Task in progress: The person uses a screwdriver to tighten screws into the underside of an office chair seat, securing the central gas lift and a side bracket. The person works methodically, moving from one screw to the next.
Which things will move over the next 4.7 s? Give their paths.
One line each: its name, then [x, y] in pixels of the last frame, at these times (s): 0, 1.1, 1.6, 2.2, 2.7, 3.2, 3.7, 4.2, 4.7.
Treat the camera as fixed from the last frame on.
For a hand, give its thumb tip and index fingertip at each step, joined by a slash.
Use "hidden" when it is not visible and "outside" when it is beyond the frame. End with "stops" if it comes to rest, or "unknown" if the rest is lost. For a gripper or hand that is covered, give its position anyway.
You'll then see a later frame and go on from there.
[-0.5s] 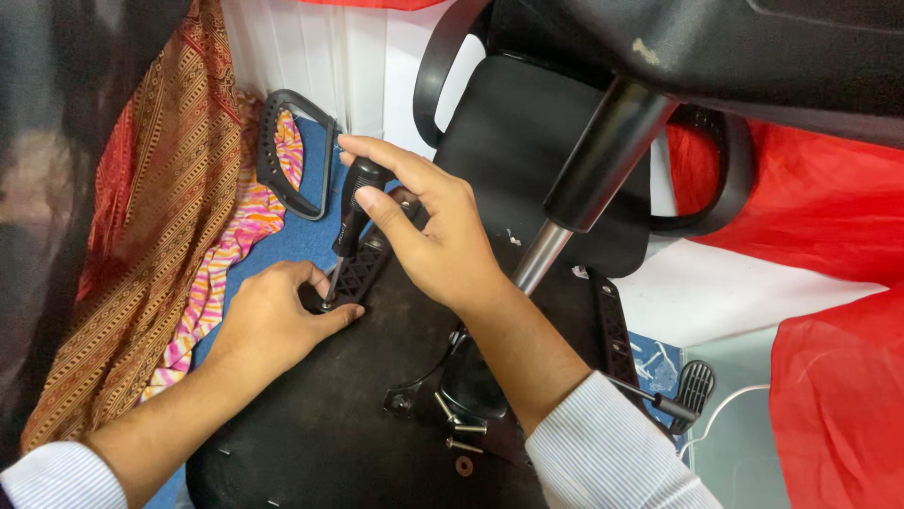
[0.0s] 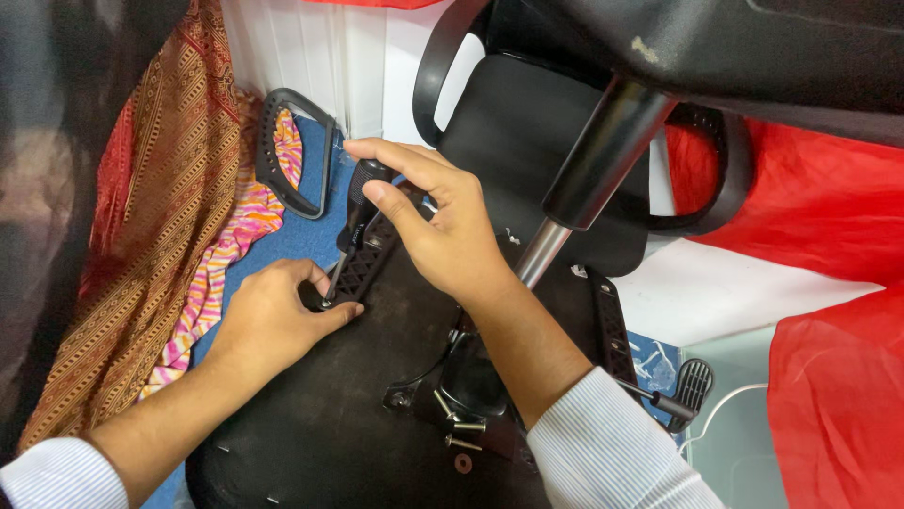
right hand: [366, 188]/[351, 145] [359, 195]/[350, 140] [358, 196]/[352, 150] [358, 195]/[351, 148] [351, 204]/[347, 158] [356, 207]/[357, 163] [358, 203]/[355, 162] [357, 204]/[354, 157] [348, 204]/[338, 155]

